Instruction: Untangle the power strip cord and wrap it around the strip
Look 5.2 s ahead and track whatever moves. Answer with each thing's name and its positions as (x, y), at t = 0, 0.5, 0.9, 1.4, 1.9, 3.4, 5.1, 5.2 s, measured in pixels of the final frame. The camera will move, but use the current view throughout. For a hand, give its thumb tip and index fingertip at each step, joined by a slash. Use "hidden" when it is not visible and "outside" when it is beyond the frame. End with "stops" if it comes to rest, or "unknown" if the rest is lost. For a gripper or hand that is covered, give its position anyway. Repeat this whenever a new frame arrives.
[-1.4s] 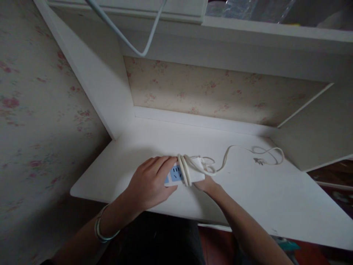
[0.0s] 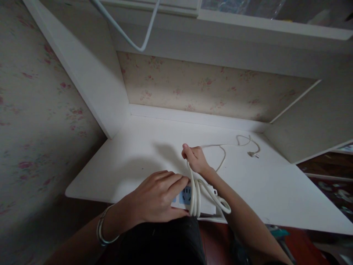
white power strip with cord: (189, 197) (196, 202) (182, 172) (176, 160) (177, 162) (181, 167) (185, 176) (183, 172)
left hand: (189, 210)/(189, 186) (193, 214)/(191, 194) (182, 183)/(177, 163) (178, 169)/(172, 159) (175, 170)/(172, 158) (183, 186)/(177, 155) (169, 183)/(177, 167) (167, 177)/(176, 162)
right hand: (184, 146)/(184, 162) (189, 144)/(190, 161) (182, 162)/(183, 169) (184, 178)/(192, 182) (184, 181)/(192, 183) unknown

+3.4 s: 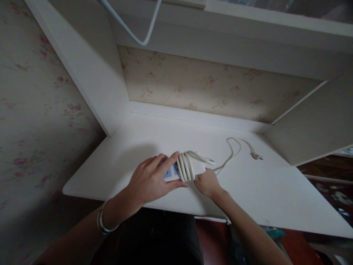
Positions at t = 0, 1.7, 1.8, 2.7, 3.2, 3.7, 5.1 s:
white power strip with cord: (182, 169) (186, 177) (184, 172) (179, 157) (195, 200) (186, 165) (187, 164)
left hand: (184, 187)/(179, 156) (169, 185)/(179, 168) (168, 178)/(177, 163) (168, 164)/(172, 152) (180, 206)/(190, 187) (173, 173)/(175, 156) (176, 171)/(178, 155)

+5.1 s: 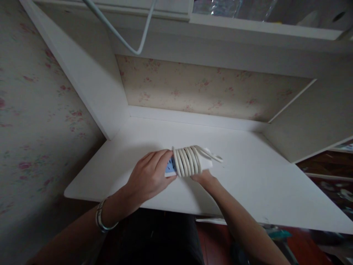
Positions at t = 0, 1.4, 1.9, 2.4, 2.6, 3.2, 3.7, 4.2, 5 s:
white power strip with cord: (183, 163) (170, 153) (181, 174) (172, 158) (174, 160) (190, 194) (181, 159) (185, 170) (189, 187)
left hand: (172, 169)/(172, 153) (161, 158)/(162, 150) (173, 175)/(173, 169) (168, 168)/(166, 162) (168, 169)/(167, 164) (174, 194)/(180, 185) (168, 166)/(169, 157) (174, 175)/(176, 171) (184, 194)/(182, 180)
right hand: (182, 158)/(184, 164) (188, 182)/(194, 192) (176, 161)/(183, 166) (177, 187)/(184, 195) (173, 190)/(177, 197) (185, 156)/(191, 159) (183, 185)/(180, 188) (183, 196)/(179, 191) (184, 172)/(193, 183)

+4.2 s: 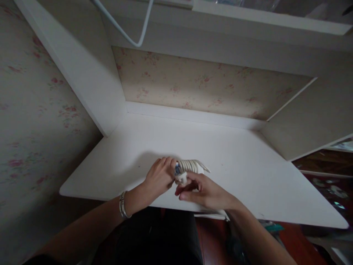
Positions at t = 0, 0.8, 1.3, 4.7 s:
white power strip with cord: (184, 169) (188, 186) (188, 186) (231, 148)
left hand: (173, 173)/(175, 169) (183, 192)/(180, 178) (181, 190)/(180, 180) (182, 166)/(184, 165)
right hand: (182, 195)/(178, 189) (183, 171)/(192, 181) (185, 172)/(190, 169) (224, 140)/(230, 140)

